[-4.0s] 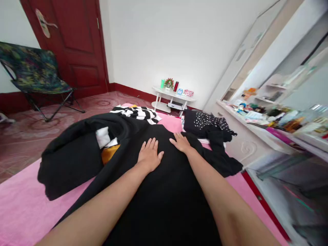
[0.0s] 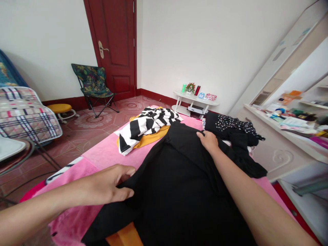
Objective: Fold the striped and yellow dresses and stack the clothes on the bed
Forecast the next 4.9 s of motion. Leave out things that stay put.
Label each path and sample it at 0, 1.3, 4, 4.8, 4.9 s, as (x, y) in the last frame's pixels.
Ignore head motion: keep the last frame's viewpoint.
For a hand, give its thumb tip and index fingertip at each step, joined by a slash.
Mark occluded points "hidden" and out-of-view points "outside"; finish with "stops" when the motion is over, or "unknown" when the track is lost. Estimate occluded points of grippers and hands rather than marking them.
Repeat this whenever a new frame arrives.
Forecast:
black dress with gold trim: (177, 183) (188, 173) (192, 194) (188, 179) (189, 175)
left hand: (135, 194)/(133, 191) (186, 151)/(184, 142) (179, 145)/(183, 141) (179, 144)/(180, 137) (181, 139)/(183, 133)
right hand: (198, 133)/(201, 136) (187, 133)/(187, 129) (178, 193)/(173, 189) (196, 169)/(190, 164) (197, 168)/(192, 165)

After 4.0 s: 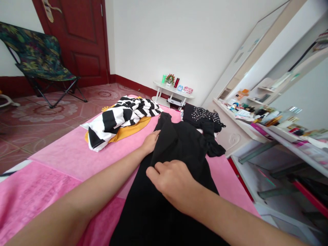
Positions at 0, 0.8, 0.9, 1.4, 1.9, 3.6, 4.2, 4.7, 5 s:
black dress with gold trim: (172, 178) (168, 165) (169, 162) (173, 159) (174, 158) (178, 161) (173, 172) (169, 175) (171, 175)
left hand: (160, 135)/(163, 131) (160, 134)/(161, 127) (162, 129)/(163, 123) (168, 119)/(166, 116) (169, 117)/(168, 113) (177, 143)/(182, 143) (175, 144)/(173, 132) (175, 122)/(181, 125) (175, 112)/(181, 115)
right hand: (160, 179)/(155, 177) (175, 156)/(170, 152) (177, 154)/(172, 152) (183, 149)/(183, 152) (187, 146)/(187, 146) (225, 117)/(222, 113) (218, 205)/(215, 189) unknown

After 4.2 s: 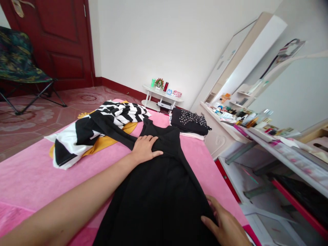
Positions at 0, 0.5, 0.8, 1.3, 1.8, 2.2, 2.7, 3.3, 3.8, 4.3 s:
black dress with gold trim: (159, 183) (154, 188) (154, 190) (153, 174) (157, 161) (156, 160) (150, 163) (150, 164) stops
left hand: (161, 152)/(159, 138) (160, 129)/(167, 131) (160, 118)/(167, 120) (147, 130)/(151, 130) (165, 146)/(165, 138) (164, 145)/(163, 136) (141, 140)/(146, 137) (98, 95)/(95, 94) (72, 136)/(79, 139) (92, 135)/(90, 128)

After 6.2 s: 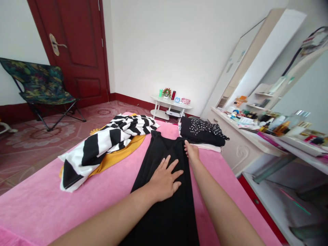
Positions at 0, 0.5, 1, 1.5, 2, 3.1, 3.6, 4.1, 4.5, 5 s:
black dress with gold trim: (167, 183) (166, 181) (166, 180) (166, 178) (159, 173) (155, 219) (156, 215) (168, 175) (166, 167) (172, 143)
left hand: (181, 184)/(184, 171) (181, 184)/(183, 170) (181, 183)/(178, 160) (181, 183)/(176, 161) (180, 181)/(174, 161) (119, 240)/(147, 238) outside (155, 144)/(159, 147) (157, 139)/(152, 142) (165, 115)/(160, 108)
right hand: (186, 142)/(184, 146) (185, 138)/(185, 143) (182, 140)/(183, 145) (175, 136)/(174, 136) (156, 131)/(159, 131) outside outside (193, 167)/(193, 149) (182, 152)/(186, 150) (195, 124)/(200, 116)

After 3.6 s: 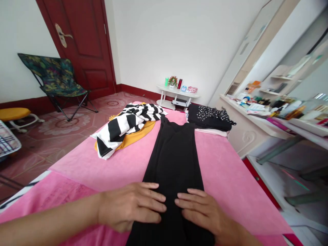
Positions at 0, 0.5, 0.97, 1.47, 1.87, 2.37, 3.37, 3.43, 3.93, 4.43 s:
black dress with gold trim: (173, 171) (181, 146) (175, 147) (182, 125) (179, 141) (177, 143) (173, 144) (175, 144) (175, 144) (187, 137)
left hand: (144, 225)/(176, 224) (171, 121)/(173, 126) (167, 124)/(163, 127) (176, 99)/(171, 93) (153, 148)/(165, 143) (185, 112)/(189, 107) (153, 147)/(158, 139) (147, 146)/(152, 141) (149, 138)/(147, 137) (200, 161)/(194, 141)
right hand: (197, 234)/(180, 217) (202, 140)/(202, 127) (190, 135)/(194, 133) (204, 107)/(209, 100) (203, 160)/(197, 146) (201, 102)/(202, 90) (192, 155)/(189, 146) (196, 157)/(193, 149) (216, 152)/(214, 151) unknown

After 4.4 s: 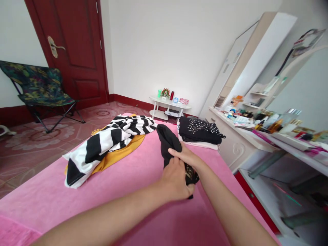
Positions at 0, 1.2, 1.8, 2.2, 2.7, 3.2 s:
black dress with gold trim: (175, 156) (200, 111) (198, 124) stops
black and white striped dress: (108, 141) (108, 141) (108, 141) (108, 141) (109, 133) (111, 134)
left hand: (190, 185)/(183, 160) (162, 157)/(165, 156) (164, 161)/(169, 161) (161, 159)/(166, 158) (109, 131)/(101, 126) (112, 134)/(106, 132)

